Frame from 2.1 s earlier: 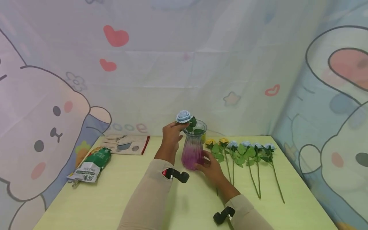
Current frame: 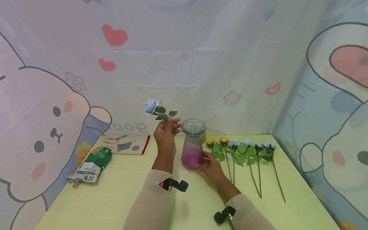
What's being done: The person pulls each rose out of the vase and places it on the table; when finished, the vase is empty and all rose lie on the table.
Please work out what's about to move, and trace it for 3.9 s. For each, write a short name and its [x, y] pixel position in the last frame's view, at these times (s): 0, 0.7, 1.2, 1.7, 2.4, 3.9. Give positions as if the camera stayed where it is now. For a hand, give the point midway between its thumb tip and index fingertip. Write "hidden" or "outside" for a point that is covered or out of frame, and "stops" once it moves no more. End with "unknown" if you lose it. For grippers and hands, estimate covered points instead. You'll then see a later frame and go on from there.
light blue rose: [163, 114] [155, 113] [141, 127] [143, 132] [156, 132] [164, 143]
left hand: [173, 118] [172, 119] [160, 124] [154, 132] [166, 140] [168, 151]

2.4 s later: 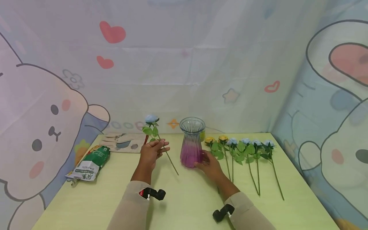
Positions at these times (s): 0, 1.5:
light blue rose: [155, 131] [163, 142]
left hand: [165, 139] [166, 149]

